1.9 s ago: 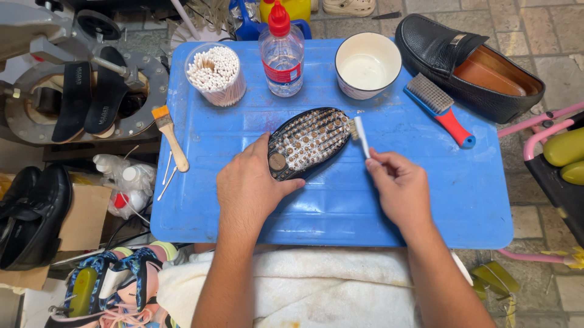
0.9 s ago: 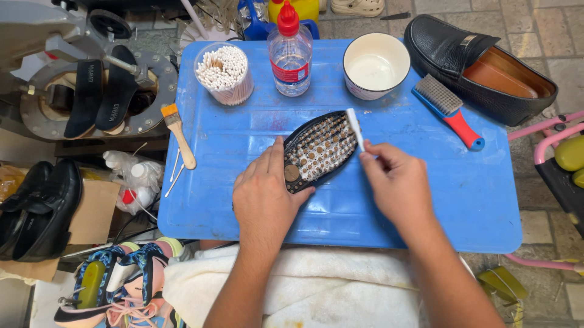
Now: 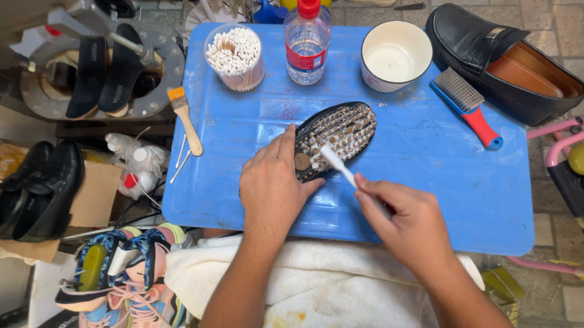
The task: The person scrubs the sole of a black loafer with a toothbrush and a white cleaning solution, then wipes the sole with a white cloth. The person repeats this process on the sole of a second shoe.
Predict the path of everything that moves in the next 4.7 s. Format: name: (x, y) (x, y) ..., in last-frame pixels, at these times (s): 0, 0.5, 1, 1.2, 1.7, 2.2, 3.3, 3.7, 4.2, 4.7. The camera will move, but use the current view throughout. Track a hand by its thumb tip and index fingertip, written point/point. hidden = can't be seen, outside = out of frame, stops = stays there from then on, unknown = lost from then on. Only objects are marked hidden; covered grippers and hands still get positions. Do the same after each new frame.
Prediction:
white toothbrush: (352, 180) (337, 162) (333, 155) (357, 144) (351, 148) (363, 154) (386, 151) (373, 162) (400, 170) (397, 172)
right hand: (360, 198)/(360, 184) (342, 177)/(343, 164) (338, 164)/(340, 154) (356, 157)/(357, 146) (353, 161)/(354, 149) (363, 168)/(364, 159) (388, 157)/(389, 148) (379, 170)/(381, 158) (402, 177)/(403, 167) (400, 180)/(400, 170)

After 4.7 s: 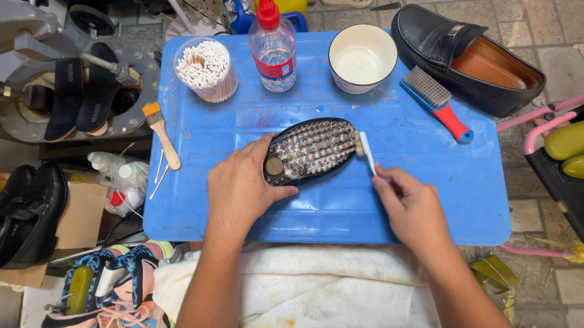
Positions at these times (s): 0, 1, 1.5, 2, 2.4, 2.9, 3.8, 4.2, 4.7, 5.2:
white toothbrush: (374, 171) (365, 176) (365, 181) (355, 180) (341, 155) (356, 157) (331, 144) (336, 170) (329, 173) (324, 180)
right hand: (377, 178)/(377, 169) (368, 187)/(370, 174) (368, 192)/(369, 180) (357, 191)/(359, 181) (343, 168)/(347, 159) (359, 170)/(360, 160) (332, 155)/(335, 144) (339, 181)/(342, 171) (330, 183)/(332, 173) (326, 194)/(328, 183)

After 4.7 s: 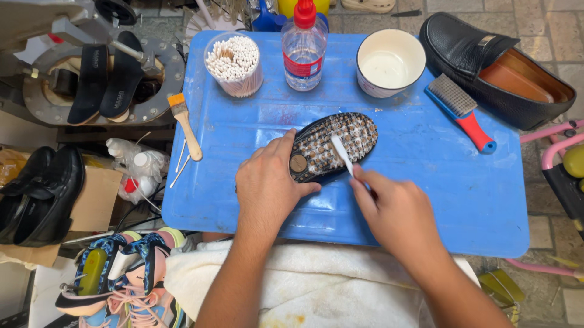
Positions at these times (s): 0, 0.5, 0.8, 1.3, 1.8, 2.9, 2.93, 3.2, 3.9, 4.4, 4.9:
white toothbrush: (352, 172) (346, 179) (341, 172) (324, 169) (324, 177) (353, 149) (350, 151) (408, 127) (344, 159) (342, 144) (381, 129)
right hand: (353, 183)/(355, 172) (348, 193)/(350, 183) (344, 186)/(346, 177) (329, 183)/(332, 172) (329, 190)/(333, 182) (363, 149)/(364, 145) (356, 154)/(358, 150) (407, 131)/(408, 121) (358, 159)/(354, 155) (358, 145)/(350, 141) (382, 133)/(382, 127)

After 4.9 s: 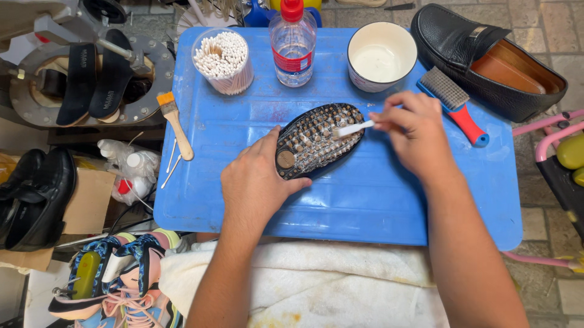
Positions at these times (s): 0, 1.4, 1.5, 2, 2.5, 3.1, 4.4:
white toothbrush: (372, 123) (387, 116) (399, 115) (395, 115) (380, 114) (374, 114) (374, 86)
right hand: (374, 127)/(373, 122) (392, 118)/(390, 115) (405, 117)/(402, 114) (400, 118)/(397, 113) (385, 115)/(380, 110) (376, 115)/(373, 111) (392, 94)/(386, 86)

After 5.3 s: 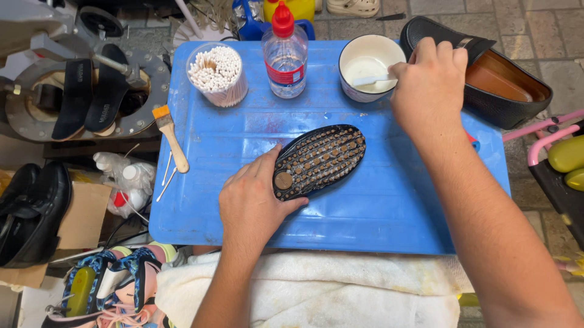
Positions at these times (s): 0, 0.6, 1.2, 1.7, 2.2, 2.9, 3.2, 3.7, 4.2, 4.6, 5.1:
white toothbrush: (387, 78) (384, 135) (366, 135) (327, 144) (333, 143) (352, 152) (383, 150) (364, 175) (374, 164) (359, 176) (447, 146)
right hand: (410, 80)/(398, 72) (387, 135)/(387, 125) (364, 140)/(366, 132) (339, 143)/(341, 134) (344, 144)/(343, 133) (354, 158)/(354, 147) (373, 156)/(374, 146) (367, 174)/(369, 165) (366, 170)/(366, 158) (365, 176)/(365, 165) (433, 153)/(433, 141)

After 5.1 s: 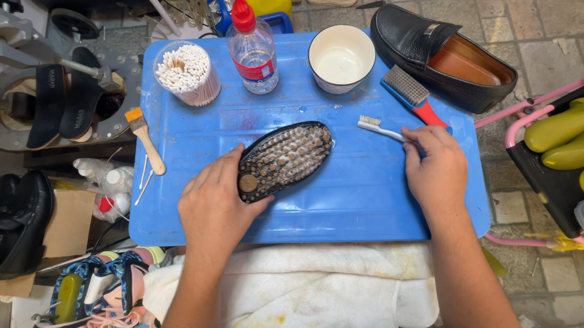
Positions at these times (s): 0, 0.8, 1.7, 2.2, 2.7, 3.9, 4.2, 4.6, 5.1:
black loafer with studded sole: (267, 170) (252, 166) (252, 168) (247, 170) (229, 190) (240, 173) (243, 171) (247, 171) (240, 176)
white toothbrush: (401, 138) (389, 154) stops
stained white cloth: (297, 286) (297, 286) (322, 293) (277, 233) (269, 225) (285, 245) (278, 254) (292, 255) (290, 263)
left hand: (269, 201)/(240, 145) (255, 200)/(226, 139) (256, 201)/(225, 142) (252, 200)/(223, 146) (250, 189)/(226, 158) (250, 199)/(224, 145) (252, 206)/(223, 145) (253, 207)/(221, 143) (310, 213)/(296, 184)
right hand: (405, 144)/(404, 133) (377, 293)/(396, 298) (454, 284)/(454, 274) (337, 152)/(342, 156) (244, 169)/(233, 133) (255, 182)/(272, 130) (280, 206)/(257, 174) (341, 188)/(335, 182) (333, 194)/(334, 189)

